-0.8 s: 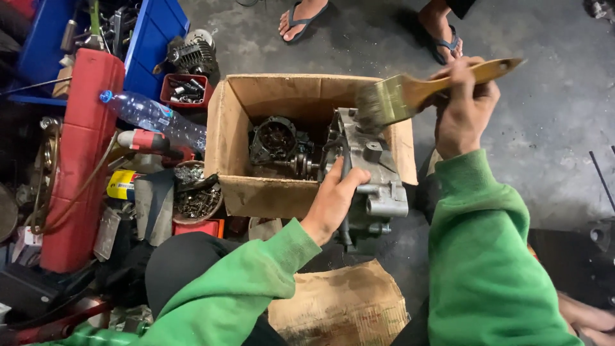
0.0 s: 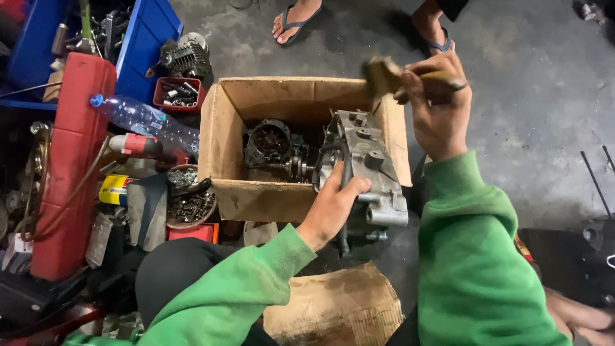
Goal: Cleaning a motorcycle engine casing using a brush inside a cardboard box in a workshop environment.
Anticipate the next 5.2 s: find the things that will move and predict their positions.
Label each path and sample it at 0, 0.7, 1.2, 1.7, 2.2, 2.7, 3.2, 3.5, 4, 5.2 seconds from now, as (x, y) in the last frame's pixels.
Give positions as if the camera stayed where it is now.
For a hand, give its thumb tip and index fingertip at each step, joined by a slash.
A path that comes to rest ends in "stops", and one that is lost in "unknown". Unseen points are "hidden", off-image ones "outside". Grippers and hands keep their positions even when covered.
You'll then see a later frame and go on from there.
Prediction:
grey metal engine casing: (365, 180) (360, 175) (357, 175) (356, 173) (353, 167) stops
wooden-handled paintbrush: (408, 80) (414, 82) (427, 88) (412, 85) (420, 96) (410, 93) (396, 93) (388, 92) (392, 105) (425, 92)
left hand: (367, 180)/(362, 185) (354, 166)/(357, 160) (350, 166)/(335, 156) (352, 171)/(354, 164) (342, 143)/(355, 151) (340, 129)/(349, 151) (336, 128)/(352, 128) (333, 130)/(352, 136) (336, 126)/(357, 141) (333, 121)/(356, 132)
right hand: (406, 72)/(403, 81) (431, 62)/(421, 71) (455, 56)/(442, 74) (434, 55)/(419, 79) (444, 61)/(419, 90) (427, 67)/(407, 82) (423, 70)/(398, 95) (404, 73)/(388, 80) (384, 101)/(385, 93) (456, 77)/(450, 82)

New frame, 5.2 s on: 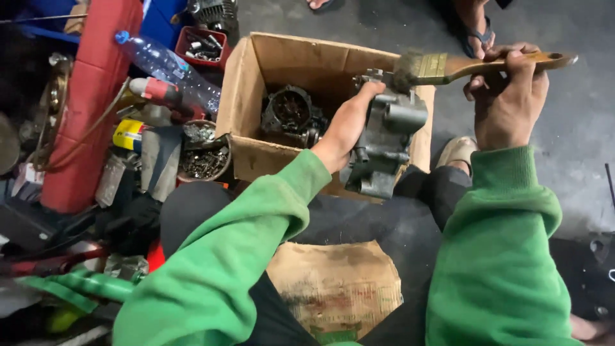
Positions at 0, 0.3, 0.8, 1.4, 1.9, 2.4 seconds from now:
grey metal engine casing: (386, 133) (384, 138) (389, 165) (392, 192) (388, 190) (398, 204)
wooden-handled paintbrush: (476, 66) (475, 67) (506, 100) (528, 170) (496, 170) (506, 168)
left hand: (379, 82)/(397, 99) (377, 86)/(391, 92) (386, 124)/(395, 147) (390, 176)/(402, 182) (381, 175)/(394, 181) (394, 191)/(407, 190)
right hand: (514, 52)/(507, 58) (520, 43)/(506, 58) (541, 77)/(532, 88) (540, 162)/(542, 164) (493, 154)/(499, 157) (503, 159)/(509, 161)

